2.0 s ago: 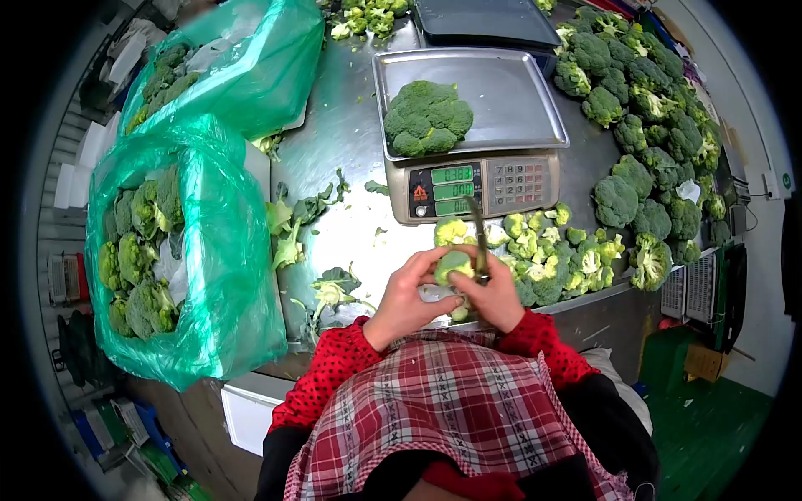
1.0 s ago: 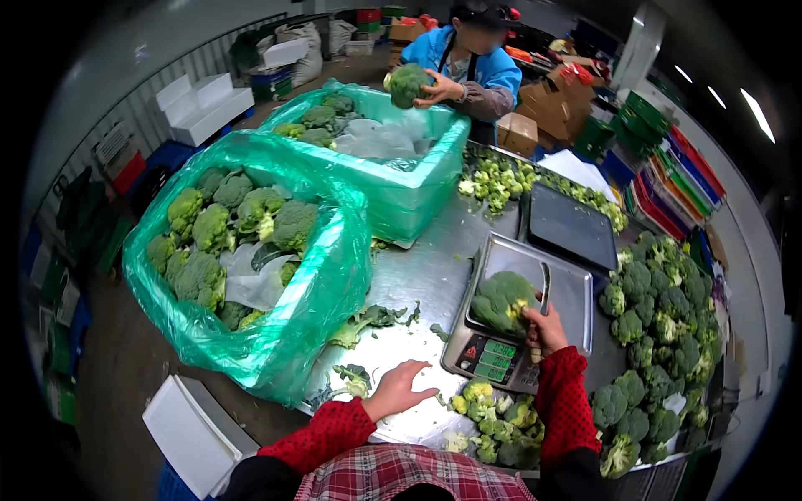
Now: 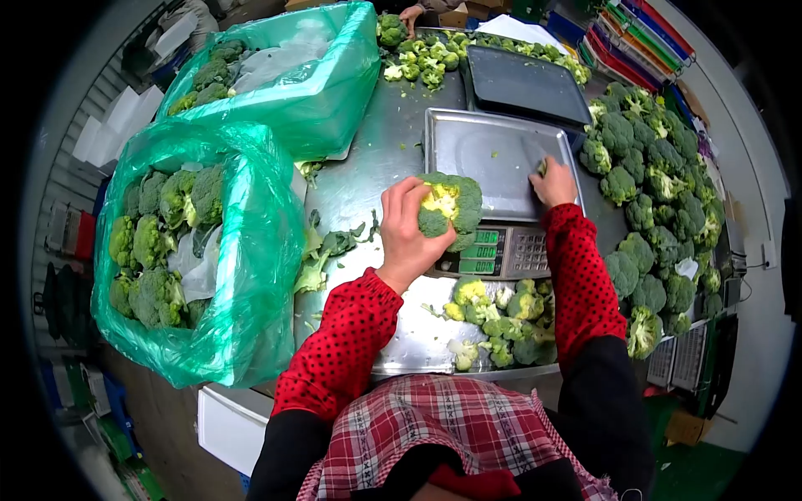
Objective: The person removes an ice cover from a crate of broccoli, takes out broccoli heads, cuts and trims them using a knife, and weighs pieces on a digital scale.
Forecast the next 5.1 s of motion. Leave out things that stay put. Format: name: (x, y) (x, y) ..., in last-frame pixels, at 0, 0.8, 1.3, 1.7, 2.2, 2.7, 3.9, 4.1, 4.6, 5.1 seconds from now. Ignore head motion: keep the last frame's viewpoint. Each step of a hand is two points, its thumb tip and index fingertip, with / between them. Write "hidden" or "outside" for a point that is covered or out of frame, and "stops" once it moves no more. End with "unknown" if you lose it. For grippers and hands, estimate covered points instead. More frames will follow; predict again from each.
curved knife with wooden handle: (492, 215) (497, 206) (448, 259) (457, 270) (521, 309) (485, 271) (487, 249) (493, 238) (476, 285) (462, 279)
broccoli head with short stem: (449, 207) (439, 224) (397, 270) (412, 282) (501, 271) (433, 276) (421, 265) (403, 256) (431, 276) (396, 297)
broccoli floret cluster: hidden hidden hidden (344, 253) (466, 307) hidden hidden (455, 290) stops
left hand: (441, 226)/(427, 188) (428, 240)/(408, 198) (377, 290)/(363, 251) (327, 257)/(335, 222) (470, 329)/(456, 292) (430, 278)/(411, 254) (401, 285)/(407, 262) (354, 252)/(398, 250) (388, 339)/(372, 308) (382, 311)/(375, 288)
right hand: (535, 174)/(547, 154) (467, 224)/(470, 211) (436, 252)/(424, 261) (435, 282)/(430, 280) (521, 283)/(520, 270) (449, 303)/(463, 262) (452, 269)/(448, 239) (459, 262)/(466, 222) (470, 265)/(455, 271) (435, 292)/(431, 282)

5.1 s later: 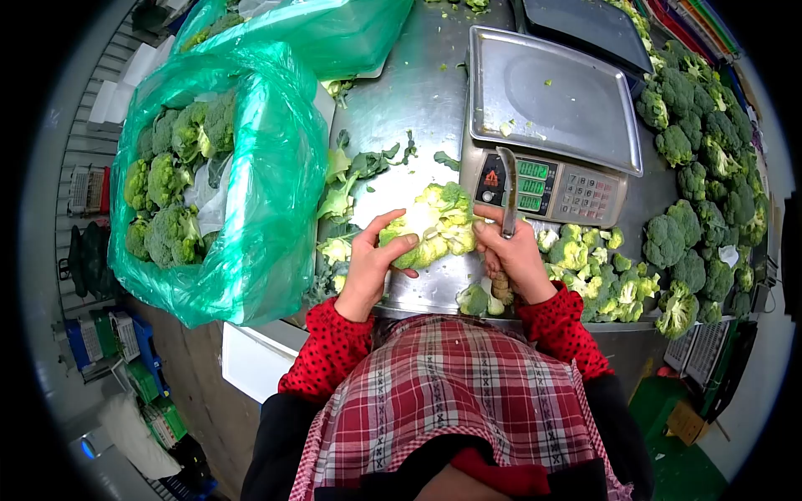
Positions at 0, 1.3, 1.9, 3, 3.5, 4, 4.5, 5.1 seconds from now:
curved knife with wooden handle: (509, 213) (464, 265) (457, 249) (474, 214) (496, 219) (501, 233) (518, 234) (453, 262)
broccoli head with short stem: (431, 227) (441, 228) (444, 229) (437, 243) (410, 218) (425, 218) (435, 221) (435, 221)
broccoli chunk with pale stem: hidden hidden hidden hidden (457, 257) (452, 259) (465, 274) (432, 268)
left hand: (414, 241)/(408, 214) (442, 251)/(404, 239) (450, 257)/(414, 241) (419, 261)/(398, 235) (376, 237)/(387, 211) (420, 251)/(404, 206) (468, 293)/(459, 243) (439, 277)/(430, 255)
right hand: (477, 224)/(473, 213) (461, 279)/(468, 269) (462, 264)/(466, 257) (460, 242)/(472, 221) (479, 250)/(494, 226) (482, 266)/(491, 236) (491, 252)/(493, 262) (474, 278)/(478, 268)

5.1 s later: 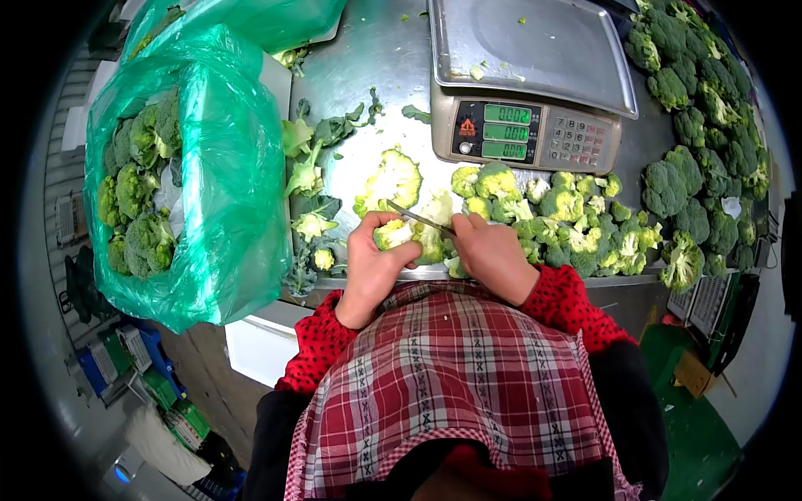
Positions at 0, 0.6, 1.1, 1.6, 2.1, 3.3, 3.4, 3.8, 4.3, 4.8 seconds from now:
curved knife with wooden handle: (432, 224) (445, 219) (431, 201) (445, 184) (459, 166) (557, 211) (587, 220) (614, 206) (638, 193) (656, 183)
broccoli head with short stem: (390, 183) (390, 183) (390, 183) (390, 183) (390, 183) (390, 183) (390, 183) (533, 208) (511, 209) (505, 207)
broccoli chunk with pale stem: (407, 235) (416, 251) (420, 268) (418, 246) (445, 230) (513, 235) (513, 235) hidden hidden hidden
left hand: (416, 244)/(404, 220) (418, 258)/(408, 237) (425, 281)/(420, 255) (425, 261)/(417, 229) (446, 252)/(414, 188) (562, 81)/(553, 62) (561, 137)/(561, 118) (515, 214)/(515, 172) (485, 227)/(472, 174) (478, 228)/(464, 174)
right hand: (457, 240)/(461, 229) (458, 243)/(465, 230) (433, 234)/(443, 222) (371, 194)/(370, 158) (452, 191)/(451, 183) (541, 238)/(538, 222) (569, 245)/(570, 231) (657, 234)/(664, 226) (655, 195)/(658, 196) (647, 198)/(655, 190)

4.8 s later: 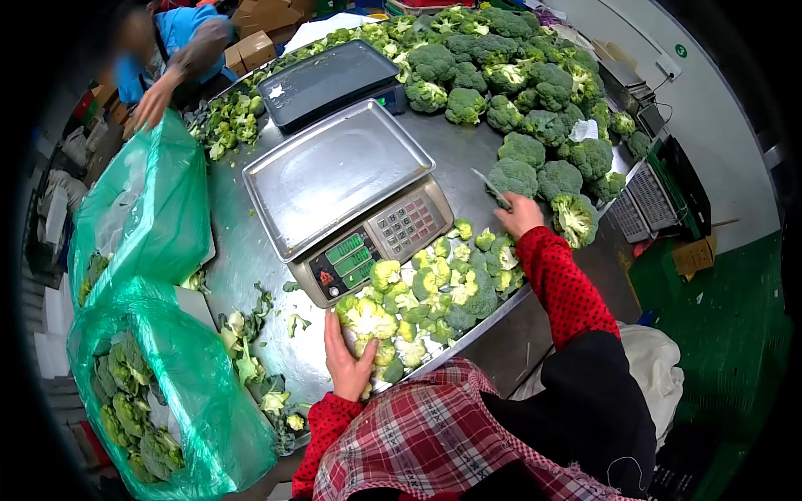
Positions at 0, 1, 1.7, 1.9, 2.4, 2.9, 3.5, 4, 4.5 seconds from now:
curved knife with wooden handle: (496, 193) hidden (464, 106) (319, 239) (348, 387) (351, 385) (357, 372) (333, 392) (294, 361)
leafy broccoli head with thick stalk: (125, 368) (125, 368) (125, 368) (125, 368) (125, 368) (125, 368) (127, 367) (129, 382) (122, 400)
left hand: (372, 342)/(335, 313) (372, 354)/(342, 319) (376, 350)/(336, 318) (365, 348)/(331, 322) (157, 451)/(133, 447) (166, 446)/(141, 456) (130, 370)/(111, 375) (134, 385)/(112, 392) (111, 424)/(101, 411)
right hand: (498, 211)/(501, 198) (460, 133)/(462, 129) (448, 122)/(451, 128) (320, 264)/(318, 263) (373, 406)/(365, 404) (372, 409)/(363, 396) (374, 393)/(368, 382) (349, 408)/(340, 397) (312, 388)/(308, 373)

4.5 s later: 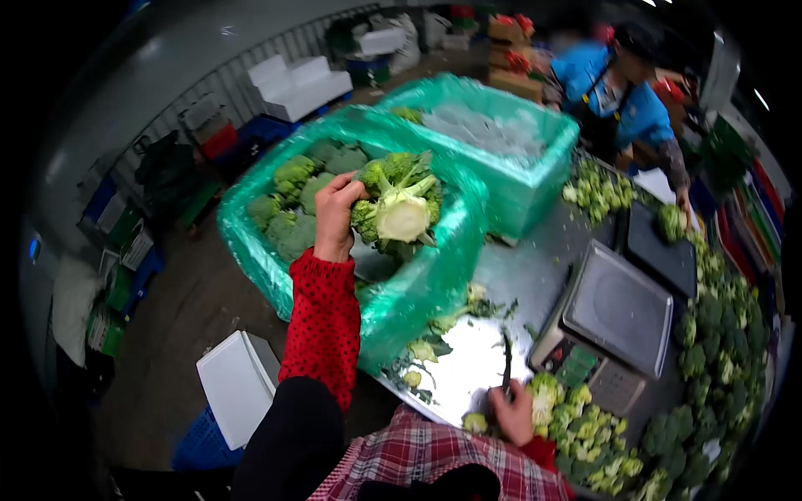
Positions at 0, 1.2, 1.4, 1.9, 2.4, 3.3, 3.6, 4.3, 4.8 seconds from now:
curved knife with wooden handle: (506, 366) (476, 378) (478, 376) (486, 355) (493, 333) (484, 373) (477, 369) (487, 373) (490, 385)
leafy broccoli head with thick stalk: (397, 204) (458, 358) (464, 357) (481, 361) (450, 364) (454, 348) stops
left hand: (362, 189)/(364, 173) (457, 383)/(441, 333) (463, 381)/(451, 331) (480, 383)/(474, 337) (442, 357)/(424, 341) (444, 355)/(450, 321) (446, 353)/(450, 320) (454, 346)/(454, 314) (450, 347)/(455, 316)
right hand: (491, 389)/(496, 380) (486, 396)/(489, 389) (490, 393)/(491, 384) (493, 383)/(498, 382) (488, 356)/(491, 338) (493, 383)/(497, 382) (490, 379)/(494, 379) (489, 378)/(497, 377) (493, 397)/(498, 399)

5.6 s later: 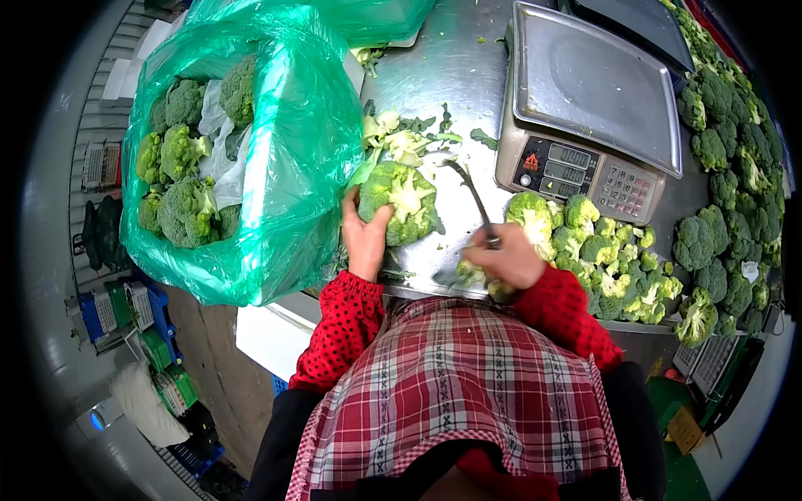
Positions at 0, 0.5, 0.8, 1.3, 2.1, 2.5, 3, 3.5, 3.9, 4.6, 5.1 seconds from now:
curved knife with wooden handle: (480, 207) (501, 149) (432, 189) (581, 200) (479, 198) (497, 150) (476, 174) (485, 189) (487, 203) (484, 202) (479, 199)
leafy broccoli head with thick stalk: (399, 202) (372, 201) (377, 199) (404, 200) (393, 206) (416, 217) (433, 237) (421, 232) (431, 234) (437, 230) (425, 216)
left hand: (385, 204)/(359, 186) (364, 223)/(336, 201) (372, 228)/(331, 200) (386, 214)/(366, 189) (385, 227)/(353, 195) (404, 236)/(374, 196) (415, 237)/(397, 189) (404, 226)/(375, 201) (403, 221)/(397, 205) (426, 236)/(425, 229) (445, 256)/(442, 238)
right hand: (465, 253)/(479, 258) (474, 199)/(484, 179) (417, 232)/(433, 207) (550, 238)/(560, 221) (473, 231)/(476, 223) (486, 194)/(488, 185) (457, 222)/(463, 192) (447, 236)/(461, 221) (452, 239)/(468, 228) (458, 234)/(470, 223) (449, 225)/(458, 211)

